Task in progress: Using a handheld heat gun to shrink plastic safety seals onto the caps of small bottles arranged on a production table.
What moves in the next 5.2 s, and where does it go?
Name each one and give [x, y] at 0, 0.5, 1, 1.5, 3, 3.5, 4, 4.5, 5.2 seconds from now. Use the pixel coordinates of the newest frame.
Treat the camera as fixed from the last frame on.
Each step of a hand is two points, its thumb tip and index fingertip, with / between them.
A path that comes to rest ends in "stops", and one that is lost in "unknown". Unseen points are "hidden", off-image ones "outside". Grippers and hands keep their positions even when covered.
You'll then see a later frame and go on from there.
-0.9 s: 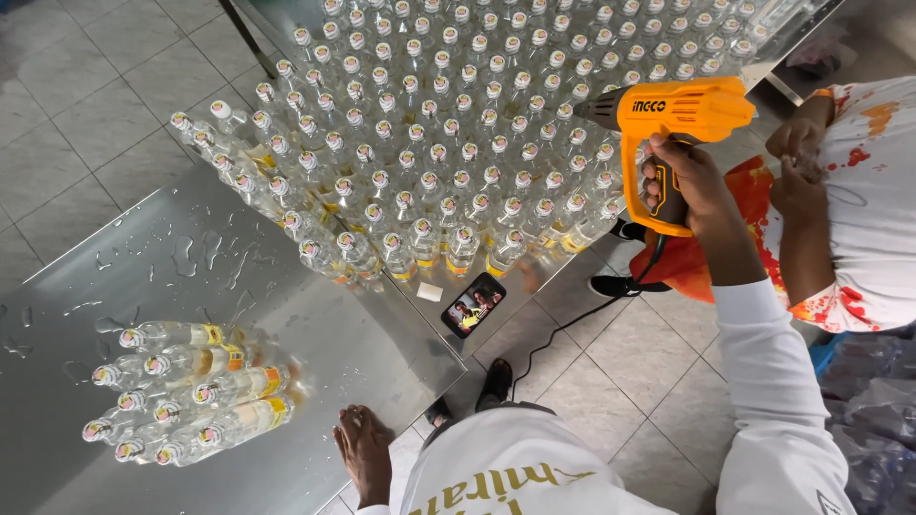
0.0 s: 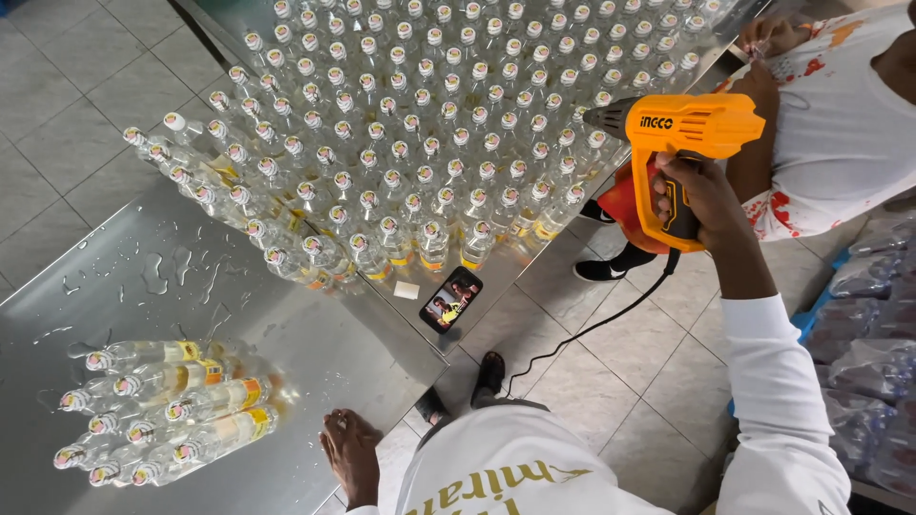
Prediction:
orange heat gun: [676, 129] [670, 160] [701, 174] [720, 161] [652, 65] [616, 51] [684, 202] [678, 463] outside
left hand: [358, 434]/[350, 409] [360, 436]/[350, 410] [359, 433]/[351, 409] [357, 432]/[352, 412] [362, 430]/[355, 408] [365, 428]/[356, 406] [366, 443]/[354, 406] [369, 434]/[354, 415] outside
right hand: [656, 157]/[659, 166] [655, 194]/[656, 196] [679, 206]/[681, 208] [695, 187]/[695, 186] [641, 100]/[644, 110] [609, 86]/[614, 97] [669, 242]/[668, 232] [664, 496]/[660, 492] outside

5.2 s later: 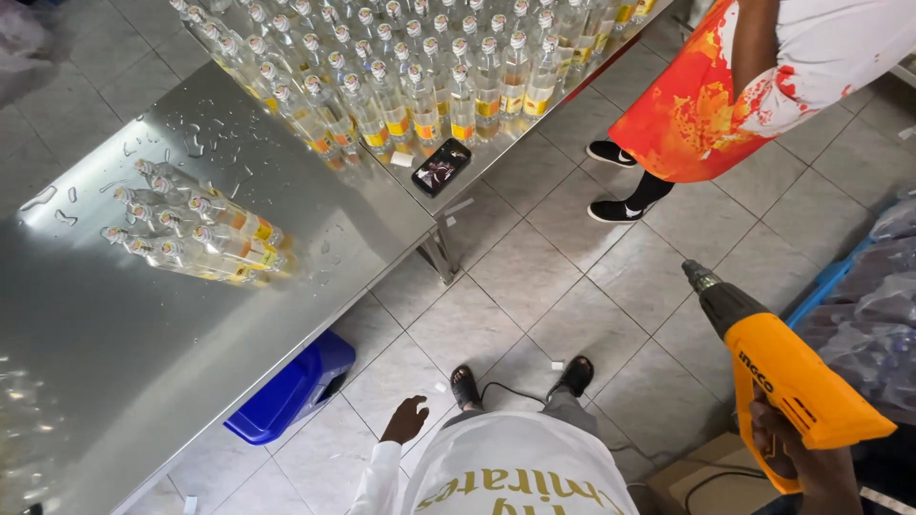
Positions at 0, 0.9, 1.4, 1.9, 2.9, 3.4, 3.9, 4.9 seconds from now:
orange heat gun: [780, 375] outside hidden hidden [575, 43] [569, 50] [603, 41] outside
left hand: [430, 404]/[430, 392] [591, 357]/[583, 345] [585, 342]/[581, 338] [565, 284]/[563, 276] [487, 251]/[486, 243] [450, 106]/[443, 86] [469, 84]/[460, 41] [526, 87]/[511, 62]
right hand: [752, 403]/[755, 408] outside unknown

